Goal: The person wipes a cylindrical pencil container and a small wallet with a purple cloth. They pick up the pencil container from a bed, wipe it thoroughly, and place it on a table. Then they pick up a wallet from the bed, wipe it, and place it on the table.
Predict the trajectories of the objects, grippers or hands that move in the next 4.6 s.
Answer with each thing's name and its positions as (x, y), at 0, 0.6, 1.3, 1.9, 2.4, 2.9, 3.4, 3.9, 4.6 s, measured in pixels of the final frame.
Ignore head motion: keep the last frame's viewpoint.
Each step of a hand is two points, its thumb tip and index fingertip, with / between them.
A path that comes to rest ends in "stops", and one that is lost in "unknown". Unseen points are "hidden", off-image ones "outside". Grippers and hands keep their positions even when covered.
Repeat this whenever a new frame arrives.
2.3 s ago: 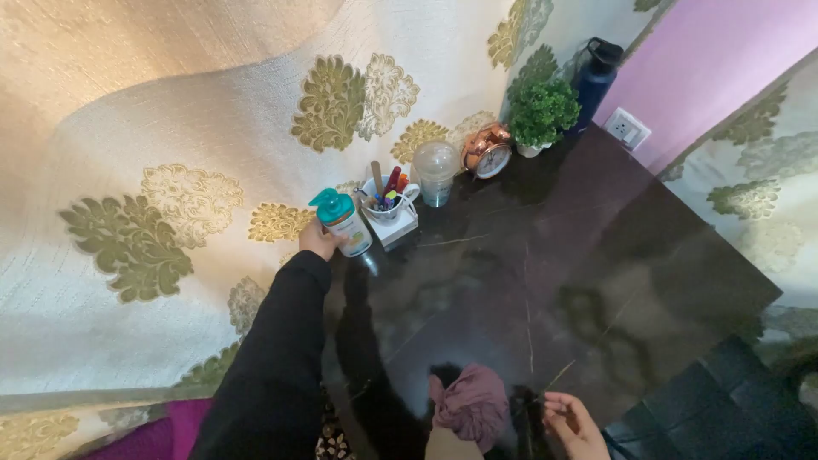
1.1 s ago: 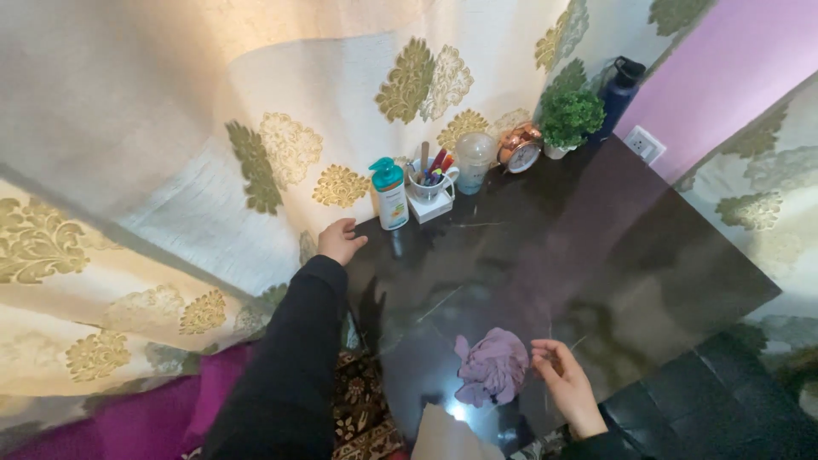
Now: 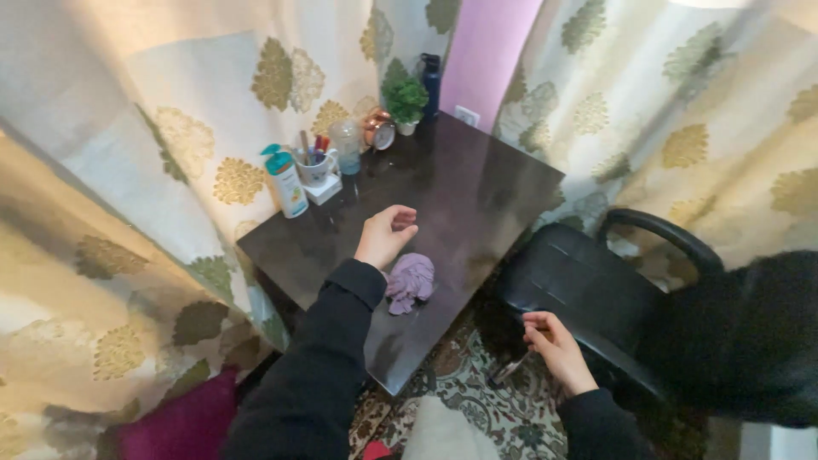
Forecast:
clear cylindrical pencil container with black lid: hidden hidden outside outside outside outside outside outside (402, 332)
left hand: (414, 227)/(415, 216) outside outside outside outside outside outside outside/(661, 459) (425, 340)/(395, 333)
right hand: (531, 326)/(523, 319) outside outside outside outside outside outside outside (451, 290)/(440, 288)

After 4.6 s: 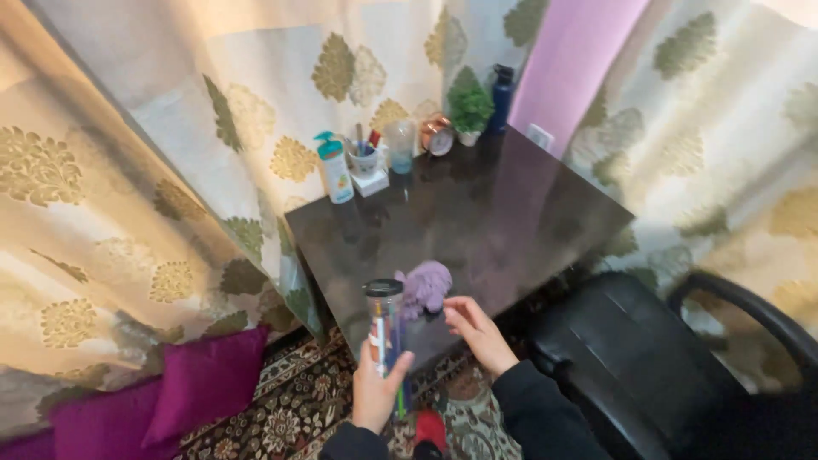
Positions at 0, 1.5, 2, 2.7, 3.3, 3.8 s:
white lotion bottle with teal pump: (335, 171) (288, 147) (265, 130) (261, 104) stops
purple cloth: (426, 287) (426, 287) (426, 287) (393, 256) (300, 130) (294, 144)
clear cylindrical pencil container with black lid: (385, 339) (272, 253) (266, 249) (291, 194) (303, 172) (307, 172)
left hand: (408, 354)/(386, 339) (285, 261)/(288, 269) (277, 256)/(277, 258) (280, 193)/(307, 199) (314, 190)/(312, 182) (337, 208)/(325, 193)
right hand: (450, 312)/(443, 307) (315, 148)/(325, 152) (313, 142)/(331, 149) (403, 265)/(400, 241) (307, 151)/(326, 107) (294, 166)/(296, 161)

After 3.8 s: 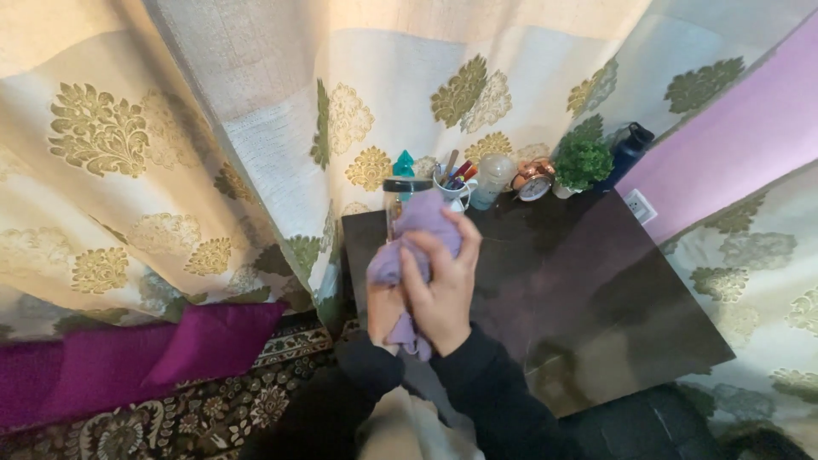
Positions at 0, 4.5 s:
purple cloth: (421, 236) (432, 404)
clear cylindrical pencil container with black lid: (401, 224) (434, 310)
left hand: (418, 266)/(412, 246) (418, 237)/(418, 230)
right hand: (405, 249)/(407, 239) (457, 454)/(433, 390)

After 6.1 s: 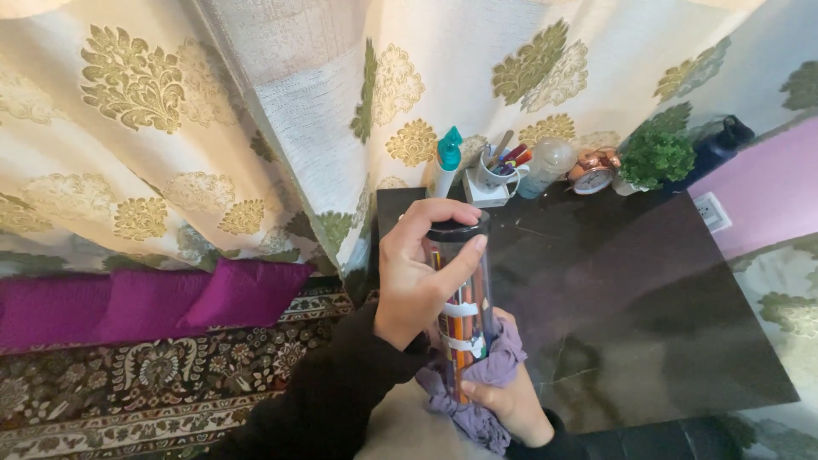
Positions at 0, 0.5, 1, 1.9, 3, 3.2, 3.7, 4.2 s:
purple cloth: (489, 372) (487, 375) (489, 365) (445, 300) (443, 311) (461, 313) (449, 368) (514, 307)
clear cylindrical pencil container with black lid: (463, 310) (458, 315) (463, 291) (446, 221) (401, 226) (399, 252) (462, 289) (415, 296)
left hand: (478, 236)/(472, 224) (473, 232)/(464, 231) (490, 252)/(436, 178) (433, 212)/(445, 215) (367, 204)/(404, 189) (379, 266)/(371, 220) (480, 330)/(442, 247) (461, 309)/(470, 285)
right hand: (460, 375)/(479, 314) (455, 379)/(476, 314) (459, 364)/(486, 302) (410, 355)/(423, 300) (431, 330)/(455, 288) (467, 303)/(470, 269) (466, 318)/(472, 278) (500, 357)/(508, 302)

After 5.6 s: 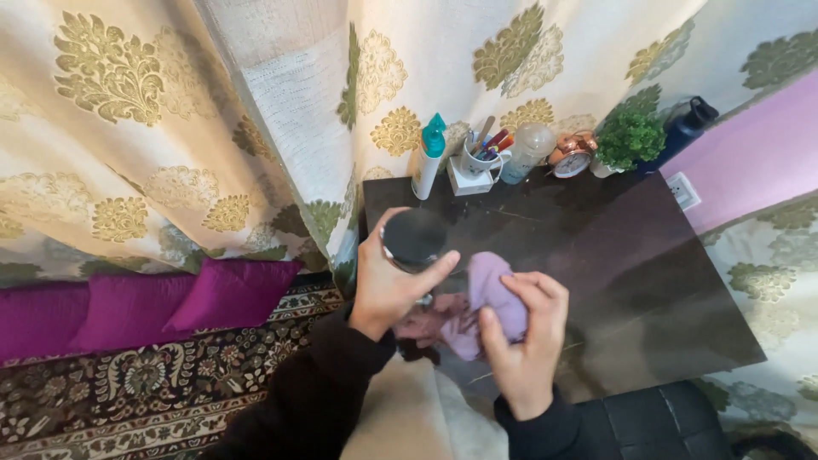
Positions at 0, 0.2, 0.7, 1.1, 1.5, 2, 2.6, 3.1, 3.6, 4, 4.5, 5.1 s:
purple cloth: (483, 307) (458, 288) (438, 276) (460, 311) (495, 339) (439, 360) (485, 344) (481, 340) (483, 326) (476, 321) (487, 307) (465, 266)
clear cylindrical pencil container with black lid: (415, 258) (432, 260) (419, 237) (425, 254) (465, 301) (455, 310) (457, 312) (454, 300) (432, 252) (402, 235) (411, 215) (438, 187)
left hand: (452, 262)/(427, 224) (439, 248)/(432, 223) (401, 208)/(422, 204) (401, 201)/(387, 164) (469, 225)/(465, 202) (456, 236)/(462, 211) (460, 225)/(461, 215) (451, 209)/(450, 199) (430, 212)/(427, 210) (380, 197)/(387, 199) (403, 178)/(405, 182) (427, 178)/(450, 175)
right hand: (483, 310)/(500, 280) (443, 303)/(458, 274) (426, 281)/(441, 248) (416, 331)/(481, 276) (504, 349)/(466, 276) (493, 356)/(459, 292) (485, 355)/(456, 304) (487, 341)/(457, 295) (506, 287)/(473, 279) (470, 321)/(478, 285) (481, 320)/(502, 274) (434, 291)/(490, 248)

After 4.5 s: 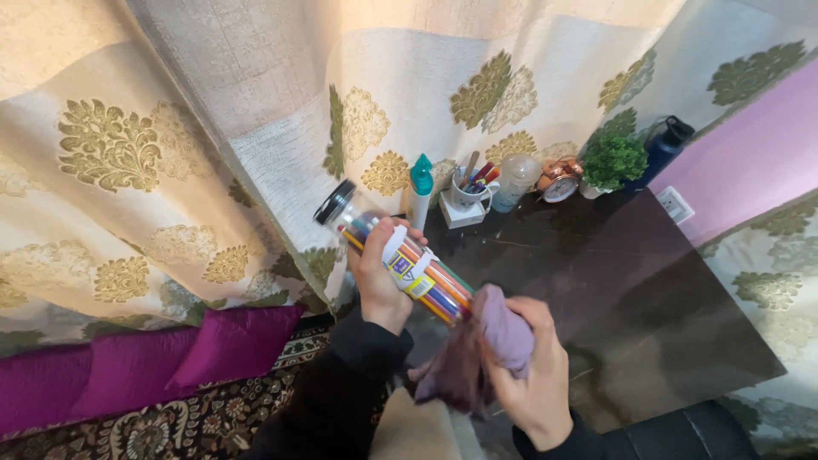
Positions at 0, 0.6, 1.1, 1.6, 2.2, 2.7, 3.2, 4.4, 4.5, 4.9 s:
purple cloth: (483, 345) (456, 305) (456, 340) (457, 301) (452, 310) (444, 333) (502, 347) (501, 350) (506, 364) (492, 351)
clear cylindrical pencil container with black lid: (400, 258) (422, 230) (433, 245) (425, 225) (436, 218) (432, 220) (452, 253) (445, 297) stops
left hand: (389, 223)/(392, 227) (411, 223)/(433, 217) (446, 269)/(436, 230) (414, 224)/(402, 187) (427, 225)/(416, 188) (439, 227)/(408, 176) (464, 285)/(432, 222) (458, 307)/(467, 278) (463, 307)/(468, 278) (444, 297)/(478, 280)
right hand: (479, 358)/(495, 309) (429, 332)/(479, 285) (461, 297)/(471, 268) (448, 332)/(471, 275) (463, 321)/(457, 276) (451, 354)/(441, 313) (526, 312)/(542, 310) (519, 315)/(518, 246) (523, 331)/(519, 244) (528, 297)/(522, 250)

